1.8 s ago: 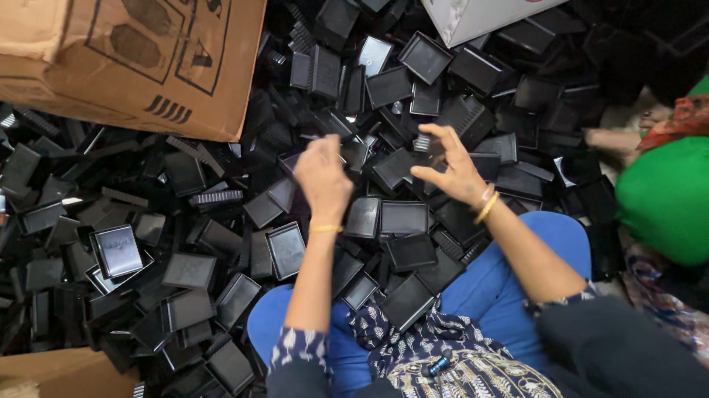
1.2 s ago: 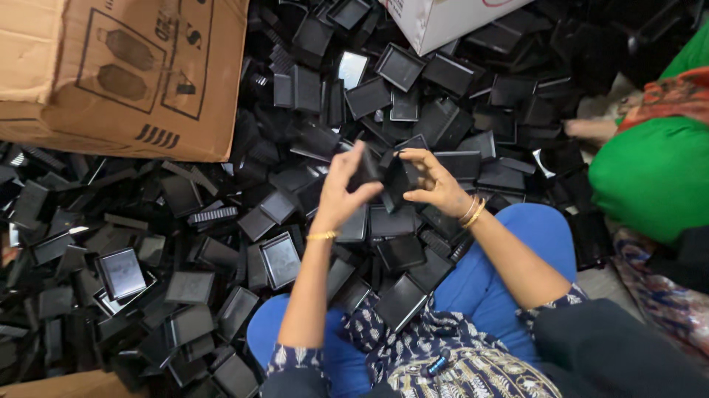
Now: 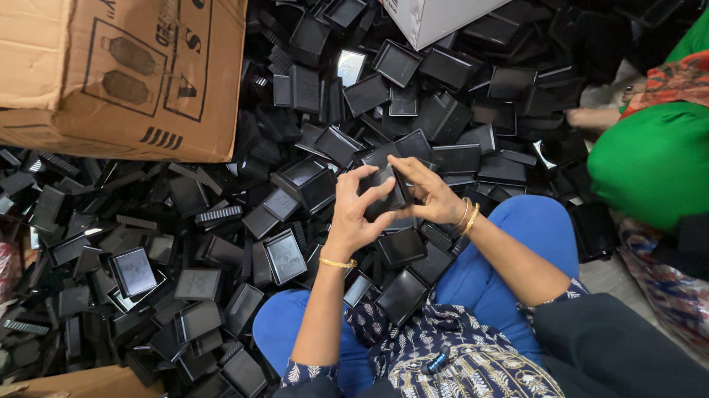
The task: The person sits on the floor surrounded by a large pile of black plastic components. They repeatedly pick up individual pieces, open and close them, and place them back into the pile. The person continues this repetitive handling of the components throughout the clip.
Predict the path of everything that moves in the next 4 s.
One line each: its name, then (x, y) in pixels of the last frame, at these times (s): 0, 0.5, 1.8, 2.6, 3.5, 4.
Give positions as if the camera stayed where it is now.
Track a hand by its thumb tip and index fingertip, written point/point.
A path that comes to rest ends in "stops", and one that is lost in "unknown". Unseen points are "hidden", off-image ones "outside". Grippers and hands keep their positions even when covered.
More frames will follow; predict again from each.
black plastic case half: hidden hidden hidden (438, 157) (432, 154) (424, 161)
left hand: (393, 215)/(389, 182) (394, 219)/(388, 187) (334, 208)/(321, 192) (382, 169)/(369, 148) (431, 186)/(419, 147) (428, 193)/(415, 158)
right hand: (398, 217)/(388, 157) (397, 220)/(385, 162) (428, 42)/(448, 16) (449, 146)/(457, 141) (470, 126)/(427, 122) (464, 138)/(428, 122)

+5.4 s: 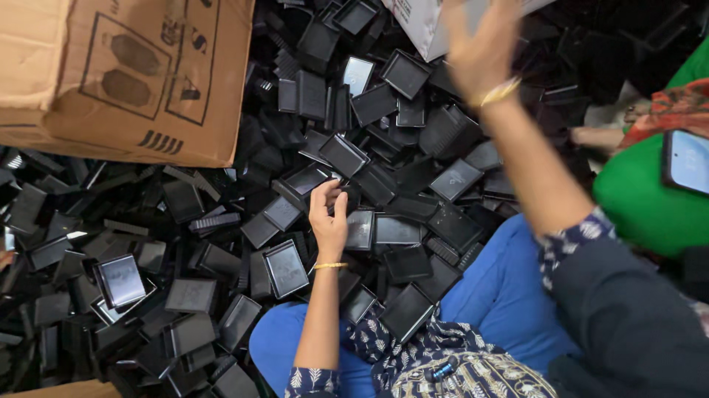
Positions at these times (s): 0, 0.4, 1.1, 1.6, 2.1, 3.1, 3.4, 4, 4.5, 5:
black plastic case half: hidden hidden (321, 166) (382, 200) (378, 205) (383, 188) (385, 180) (376, 193) (376, 213) (385, 226)
black plastic case half: hidden hidden (394, 167) (390, 196) (386, 201) (386, 190) (390, 180) (386, 196) (383, 213) (393, 227)
left hand: (344, 194)/(336, 182) (336, 176)/(326, 173) (332, 179)/(318, 190) (403, 216)/(375, 205) (399, 223)/(374, 193) (379, 213)/(361, 190) (373, 206)/(357, 185) (375, 205)/(359, 189) (393, 225)/(373, 190) (384, 235)/(369, 205)

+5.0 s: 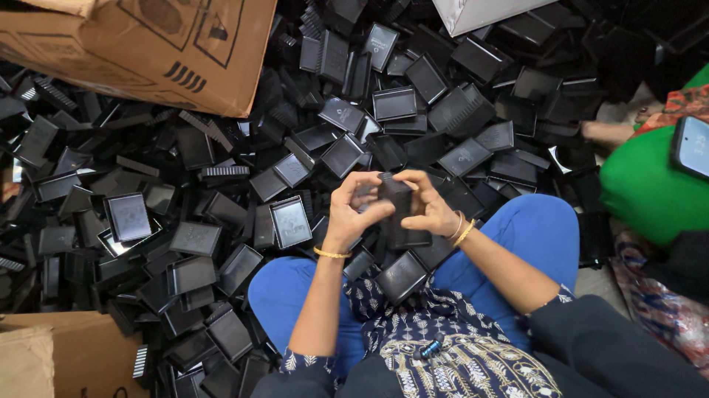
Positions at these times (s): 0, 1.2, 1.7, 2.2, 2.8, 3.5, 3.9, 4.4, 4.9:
black plastic case half: (394, 103) (394, 103) (394, 103) (394, 103) (406, 110) (412, 163) (403, 169) (404, 162) hidden
left hand: (391, 207)/(379, 177) (406, 220)/(385, 172) (386, 210)/(373, 185) (352, 194)/(346, 178) (392, 157)/(374, 158) (418, 186)/(395, 168) (410, 190)/(389, 166) (392, 182)/(383, 165) (353, 189)/(345, 175)
right hand: (400, 227)/(395, 177) (399, 225)/(409, 155) (420, 182)/(413, 164) (447, 54)/(457, 28) (417, 131)/(415, 113) (412, 170)/(415, 133) (413, 175)/(412, 132) (416, 163)/(408, 146) unknown

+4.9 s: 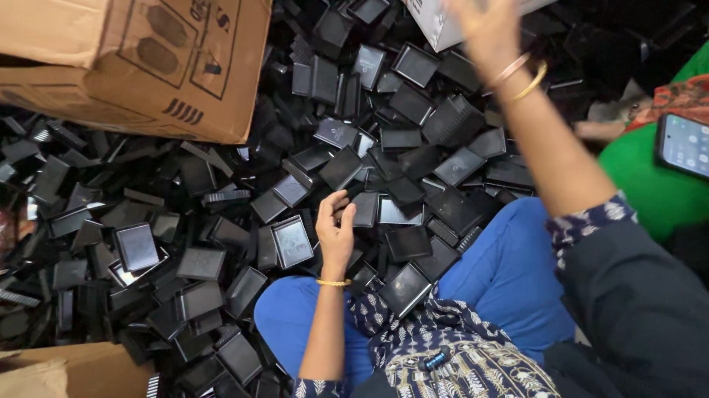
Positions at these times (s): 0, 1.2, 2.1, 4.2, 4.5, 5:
black plastic case half: hidden (422, 159) (404, 194) (415, 66) hidden hidden
black plastic case half: (341, 168) hidden (394, 204) (409, 70) hidden hidden
left hand: (352, 205)/(343, 192) (369, 205)/(357, 188) (403, 216)/(384, 196) (375, 202)/(358, 182) (371, 205)/(363, 191) (369, 171)/(380, 147)

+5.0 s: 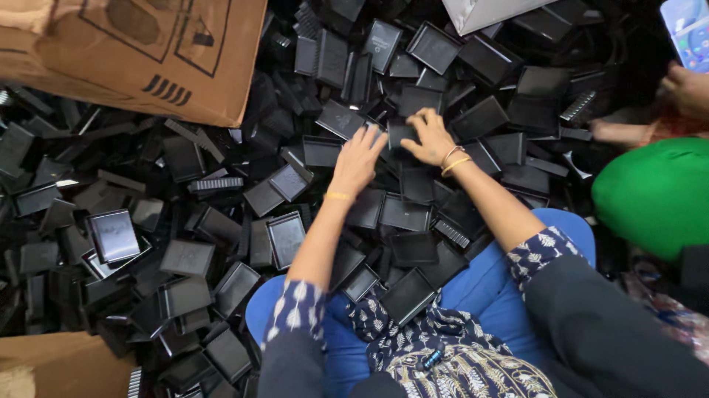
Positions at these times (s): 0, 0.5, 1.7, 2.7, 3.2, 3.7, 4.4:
black plastic case half: (403, 135) (410, 122) (378, 181) (397, 90) hidden hidden hidden
black plastic case half: hidden hidden (369, 187) (391, 93) hidden hidden hidden
left hand: (371, 156)/(385, 131) (368, 140)/(383, 118) (364, 219)/(353, 189) (341, 201)/(323, 178) (332, 187)/(324, 176) (346, 140)/(344, 136) (324, 194)/(312, 174)
right hand: (399, 142)/(403, 117) (412, 129)/(416, 114) (392, 208)/(382, 144) (429, 102)/(447, 81) (398, 164)/(413, 144) (378, 163)/(397, 146) (393, 183)/(387, 161)

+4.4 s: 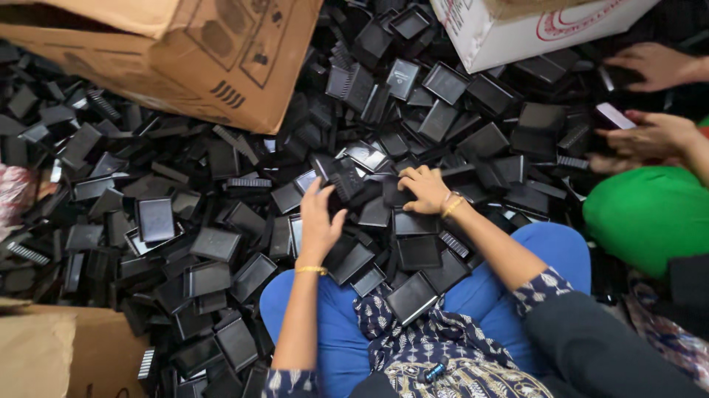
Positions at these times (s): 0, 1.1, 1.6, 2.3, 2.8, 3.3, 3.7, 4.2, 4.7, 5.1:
black plastic case half: (398, 191) (408, 206) (406, 202) hidden hidden hidden hidden hidden hidden hidden
black plastic case half: (336, 201) (398, 210) (402, 206) hidden hidden hidden hidden hidden hidden hidden
black plastic case half: hidden hidden hidden hidden hidden (443, 183) (428, 211) (405, 210) (400, 205) (489, 56)
black plastic case half: hidden hidden hidden hidden hidden hidden (354, 205) (395, 216) (395, 208) (484, 58)
left hand: (342, 213)/(333, 193) (408, 237)/(398, 199) (402, 224)/(390, 203) (368, 224)/(355, 207) (363, 229)/(355, 213) (361, 238)/(356, 224) (350, 214)/(339, 210) (408, 241)/(392, 213) (390, 228)/(384, 206) (376, 229)/(363, 206)
right hand: (406, 209)/(402, 189) (422, 214)/(416, 173) (423, 201)/(414, 180) (464, 86)/(463, 71) (440, 205)/(436, 186) (437, 202)/(445, 179) (427, 191)/(413, 184) (415, 208)/(411, 176) (415, 207)/(406, 184) (505, 89)/(509, 80)

